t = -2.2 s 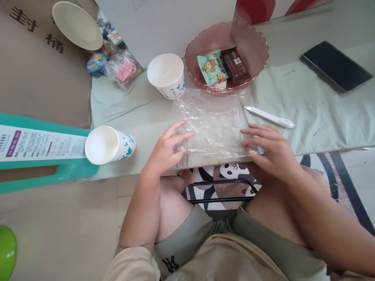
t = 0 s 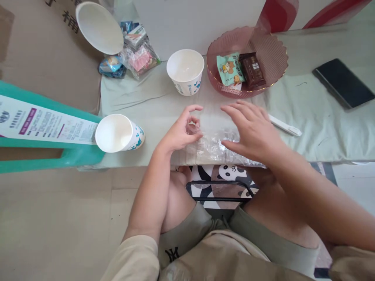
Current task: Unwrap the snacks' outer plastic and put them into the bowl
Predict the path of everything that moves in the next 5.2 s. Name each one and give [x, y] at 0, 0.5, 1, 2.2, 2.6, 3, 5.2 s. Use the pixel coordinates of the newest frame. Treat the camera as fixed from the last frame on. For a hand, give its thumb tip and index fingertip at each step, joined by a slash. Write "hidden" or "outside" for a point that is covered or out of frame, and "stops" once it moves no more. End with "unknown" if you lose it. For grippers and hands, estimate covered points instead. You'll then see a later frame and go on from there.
clear plastic wrap: [213, 140] [220, 115] [222, 119] [213, 120] [217, 116] [220, 122] [180, 80]
left hand: [203, 135]/[203, 109] [196, 105]/[200, 106] [211, 113]/[211, 113] [202, 112]/[188, 88] [209, 115]/[196, 90] [213, 116]/[213, 116] [155, 83]/[164, 89]
right hand: [225, 139]/[219, 118] [221, 114]/[225, 118] [230, 115]/[227, 110] [229, 121]/[235, 97] [226, 122]/[228, 112] [229, 115]/[228, 114] [181, 76]/[186, 63]

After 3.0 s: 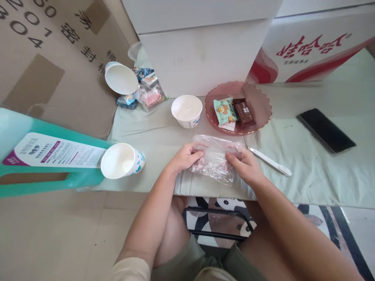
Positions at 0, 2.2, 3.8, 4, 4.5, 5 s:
clear plastic wrap: [215, 158] [184, 116] hidden hidden hidden hidden
clear plastic wrap: [151, 95] [151, 95] [228, 149] [225, 159] [214, 153] [217, 150]
pink and brown snack packets: [153, 97] [153, 97] [222, 153] [214, 156] stops
left hand: [208, 153]/[209, 150] [161, 123]/[168, 127] [205, 148]/[203, 135] [204, 143]/[205, 137] [215, 156]/[214, 141] [226, 168]/[222, 152]
right hand: [223, 153]/[222, 151] [185, 112]/[189, 105] unknown

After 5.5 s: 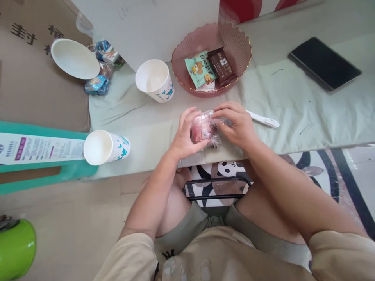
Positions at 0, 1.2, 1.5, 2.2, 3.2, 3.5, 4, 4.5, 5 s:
clear plastic wrap: [206, 127] [202, 114] [200, 114] [187, 110] [197, 127] [197, 130] [200, 145] [195, 142] [195, 142]
pink and brown snack packets: [202, 128] [197, 114] [196, 114] [182, 110] [200, 130] [200, 131] [200, 135] [201, 135] [197, 124]
white utility knife: [262, 119] [222, 109] [224, 106] [209, 130] [264, 110] stops
left hand: [211, 144]/[203, 113] [207, 132]/[204, 120] [203, 132]/[200, 120] [189, 121]/[183, 115] [177, 129]/[169, 109] [171, 123]/[173, 122] [181, 133]/[176, 146] [177, 129]/[174, 138] [171, 128]/[182, 120]
right hand: [215, 122]/[208, 119] [223, 111]/[215, 113] [224, 110]/[218, 113] [207, 134]/[208, 144] [215, 124]/[217, 104] [225, 124]/[220, 124] [216, 169]/[210, 174] [211, 140]/[203, 128] [197, 140]/[194, 111]

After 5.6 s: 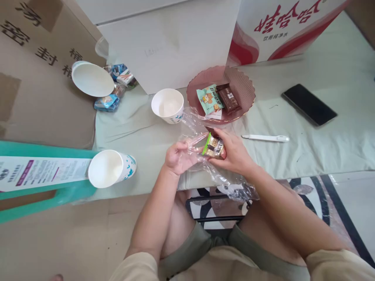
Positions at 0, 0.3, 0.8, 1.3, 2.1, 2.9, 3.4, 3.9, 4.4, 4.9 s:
clear plastic wrap: [210, 158] [209, 154] [208, 149] [209, 148] [205, 155] [212, 162] [223, 174] [227, 173] [223, 168] [223, 163]
pink and brown snack packets: [214, 147] [224, 140] [258, 135] [300, 79] [217, 106] stops
left hand: [188, 145]/[188, 149] [185, 143]/[184, 146] [172, 145]/[171, 151] [166, 145]/[165, 149] [178, 147]/[179, 150] [197, 188]/[183, 171] [185, 173]/[187, 174] [211, 160]/[211, 147] [191, 154]/[186, 154] [193, 165]/[189, 166]
right hand: [209, 157]/[211, 130] [215, 152]/[218, 127] [270, 131]/[246, 126] [296, 79]/[285, 65] [229, 162]/[227, 155] [237, 171]/[232, 162] [256, 184]/[254, 186] [259, 180]/[255, 161] [260, 176]/[255, 155] [260, 172]/[261, 162]

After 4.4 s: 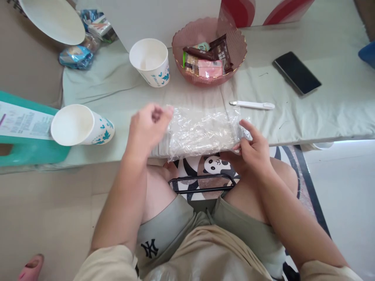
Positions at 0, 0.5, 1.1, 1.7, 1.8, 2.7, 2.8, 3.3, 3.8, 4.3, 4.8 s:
clear plastic wrap: [205, 131] [205, 124] [214, 127] [213, 132] [215, 131] [219, 122] [218, 123] [219, 123] [217, 121] [205, 124] [187, 108]
left hand: [171, 112]/[166, 114] [172, 122]/[169, 124] [179, 124]/[175, 120] [189, 127]/[181, 130] [191, 123]/[182, 129] [190, 109]/[187, 111] [185, 110]/[184, 112] [195, 120]/[195, 124] [188, 114]/[185, 114] [182, 114]/[179, 107] [156, 86]/[170, 95]
right hand: [242, 141]/[239, 122] [242, 134]/[244, 127] [256, 126]/[254, 131] [260, 123]/[261, 118] [262, 124]/[263, 115] [262, 121]/[264, 120] [261, 121]/[262, 119] [255, 120]/[259, 116] [261, 117]/[268, 112] [228, 120]/[232, 105] [191, 105]/[202, 108]

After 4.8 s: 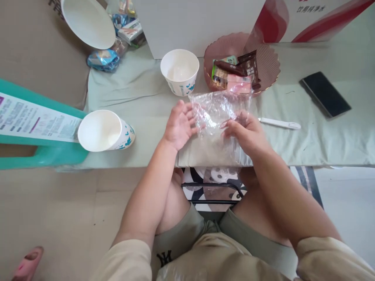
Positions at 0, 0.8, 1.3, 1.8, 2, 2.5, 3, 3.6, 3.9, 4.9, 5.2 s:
clear plastic wrap: [218, 123] [221, 123] [223, 130] [222, 121] [221, 120] [209, 124] [216, 114] [185, 55] [173, 78] hidden hidden
wrapped pale green snack pack: [131, 32] [131, 32] [131, 32] [131, 32] [131, 32] [131, 32] [131, 32] [131, 32] [131, 32] [118, 26] [112, 22]
left hand: [193, 101]/[200, 107] [204, 118]/[207, 122] [209, 124]/[208, 119] [215, 122]/[212, 118] [208, 124]/[208, 118] [195, 120]/[193, 105] [220, 117]/[214, 119] [189, 102]/[189, 107] [183, 100]/[185, 108] [167, 94]/[171, 109] [171, 99]/[172, 111]
right hand: [224, 122]/[231, 124] [234, 119]/[233, 123] [249, 127]/[248, 114] [227, 124]/[227, 125] [231, 122]/[231, 119] [220, 126]/[228, 113] [220, 115]/[225, 117] [187, 68]/[186, 61] [177, 86]/[170, 77] [129, 52]/[123, 39] [114, 37]/[114, 19]

